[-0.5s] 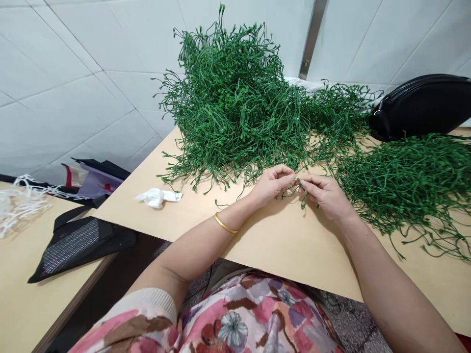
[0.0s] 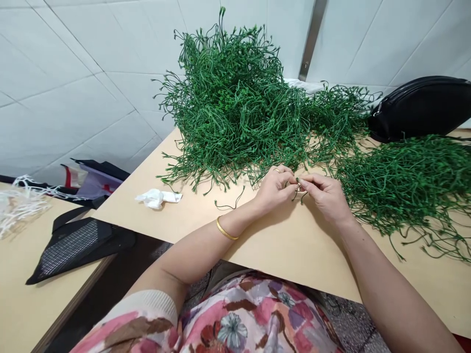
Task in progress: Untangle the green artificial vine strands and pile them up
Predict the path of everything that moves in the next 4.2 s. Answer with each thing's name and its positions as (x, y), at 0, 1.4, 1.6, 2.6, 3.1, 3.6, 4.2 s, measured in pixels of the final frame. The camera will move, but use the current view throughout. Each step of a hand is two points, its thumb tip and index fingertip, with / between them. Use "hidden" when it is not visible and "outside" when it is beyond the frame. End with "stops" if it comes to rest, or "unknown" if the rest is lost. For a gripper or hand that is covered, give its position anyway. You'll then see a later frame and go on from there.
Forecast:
small tangle of green vine strands: hidden hidden (289, 167) (299, 180) (285, 206) (275, 201) (276, 195)
left hand: (299, 186)/(295, 192) (282, 167)/(279, 171) (279, 174)/(277, 175) (300, 196)/(298, 198) (294, 171)/(298, 174) (283, 155)/(289, 151) (264, 176)/(262, 178)
right hand: (300, 182)/(297, 187) (387, 159)/(388, 156) (358, 163)/(357, 165) (318, 171)/(316, 176) (312, 193)/(308, 194) (300, 210)/(296, 216) (299, 200)/(294, 199)

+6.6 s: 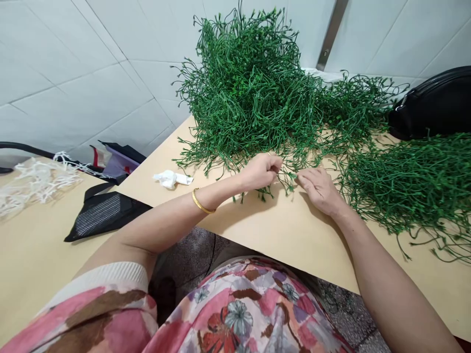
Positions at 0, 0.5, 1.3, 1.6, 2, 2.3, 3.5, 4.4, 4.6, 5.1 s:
small tangle of green vine strands: (274, 183) (266, 188) (286, 182) (288, 196) (295, 204) (288, 199) (288, 182) (289, 158) stops
green artificial vine strand: hidden hidden hidden hidden hidden hidden (316, 183) (303, 175) (302, 175) (306, 176)
left hand: (269, 175)/(273, 177) (273, 182)/(272, 182) (292, 167)/(291, 160) (304, 174)/(300, 173) (312, 174)/(301, 180) (304, 168)/(295, 175) (278, 130)/(277, 138) (302, 175)/(299, 177) stops
right hand: (298, 181)/(292, 183) (299, 181)/(294, 173) (323, 169)/(320, 165) (302, 174)/(304, 184) (298, 183)/(304, 183) (298, 185)/(306, 188) (314, 169)/(315, 179) (305, 177)/(303, 185) (304, 174)/(307, 187) (314, 173)/(310, 177)

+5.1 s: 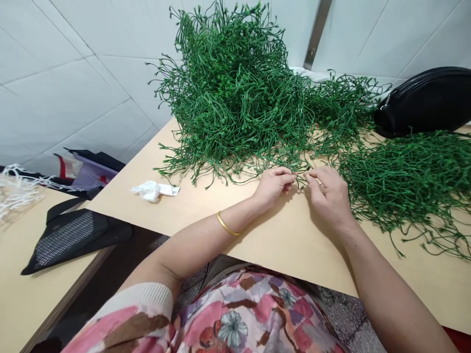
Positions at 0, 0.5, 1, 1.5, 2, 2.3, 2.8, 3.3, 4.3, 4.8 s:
green artificial vine strand: (302, 180) (295, 179) (264, 217) hidden hidden hidden hidden hidden hidden hidden
left hand: (299, 177)/(294, 180) (296, 174)/(292, 178) (290, 168)/(285, 172) (294, 173)/(289, 180) (296, 176)/(290, 182) (290, 168)/(285, 171) (290, 168)/(285, 170) (295, 176)/(291, 178) (298, 181)/(297, 189) (290, 174)/(293, 174)
right hand: (310, 177)/(306, 181) (293, 183)/(292, 193) (276, 208)/(284, 222) (399, 161)/(427, 142) (306, 169)/(301, 166) (304, 177)/(299, 181) (299, 176)/(295, 168) (298, 176)/(294, 174) (301, 173)/(300, 178) (304, 170)/(303, 174)

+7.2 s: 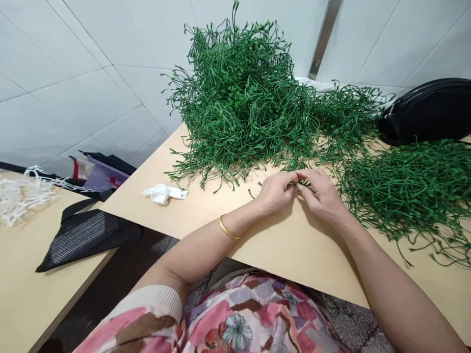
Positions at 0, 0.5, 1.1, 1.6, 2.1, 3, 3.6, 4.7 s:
green artificial vine strand: (302, 183) (302, 194) (299, 196) (293, 189) (306, 197) hidden hidden hidden
green artificial vine strand: hidden hidden hidden hidden hidden (284, 184) (307, 176) (307, 188)
right hand: (301, 187)/(290, 177) (303, 192)/(295, 185) (296, 193)/(298, 190) (297, 193)/(294, 196) (314, 187)/(316, 200) (301, 179)/(298, 179) (316, 177)/(315, 176) (317, 182)/(312, 190)

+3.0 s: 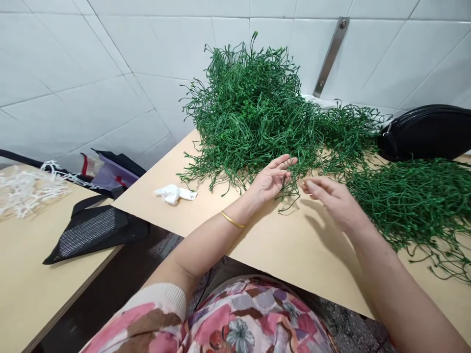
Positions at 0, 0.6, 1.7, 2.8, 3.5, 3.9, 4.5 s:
green artificial vine strand: (290, 190) (312, 184) (311, 195) (335, 194) hidden hidden hidden
small bunch of green vine strands: hidden hidden (303, 206) (293, 192) (303, 201) (306, 196) (302, 194)
left hand: (288, 175)/(292, 157) (296, 177)/(305, 171) (311, 193)/(308, 198) (288, 182)/(291, 187) (305, 191)/(302, 194) (305, 194)/(303, 194) (297, 194)/(294, 198)
right hand: (307, 186)/(303, 186) (320, 185)/(319, 184) (321, 190)/(316, 197) (342, 190)/(338, 194) (305, 197)/(300, 186) (314, 196)/(312, 194) (306, 201)/(308, 208)

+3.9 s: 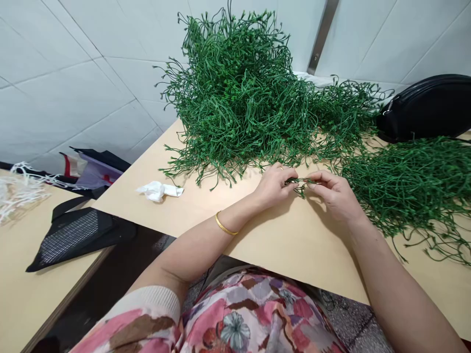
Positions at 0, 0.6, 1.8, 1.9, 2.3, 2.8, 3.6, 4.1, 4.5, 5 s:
small bunch of green vine strands: (299, 186) (295, 184) (299, 181) (301, 179) (301, 183) (300, 180) (297, 178) (307, 175) (300, 175) (309, 173)
left hand: (298, 184)/(296, 183) (289, 184)/(287, 188) (290, 174)/(292, 177) (289, 176)/(292, 178) (294, 179)/(293, 180) (280, 178)/(288, 179) (283, 173)/(282, 181) (298, 180)/(292, 187) (284, 171)/(283, 176) (297, 185)/(300, 183)
right hand: (307, 186)/(305, 184) (299, 191)/(302, 198) (313, 176)/(308, 177) (315, 178)/(309, 179) (312, 178)/(309, 183) (310, 183)/(311, 187) (325, 173)/(322, 182) (311, 178)/(313, 185) (311, 182)/(307, 192) (313, 174)/(318, 178)

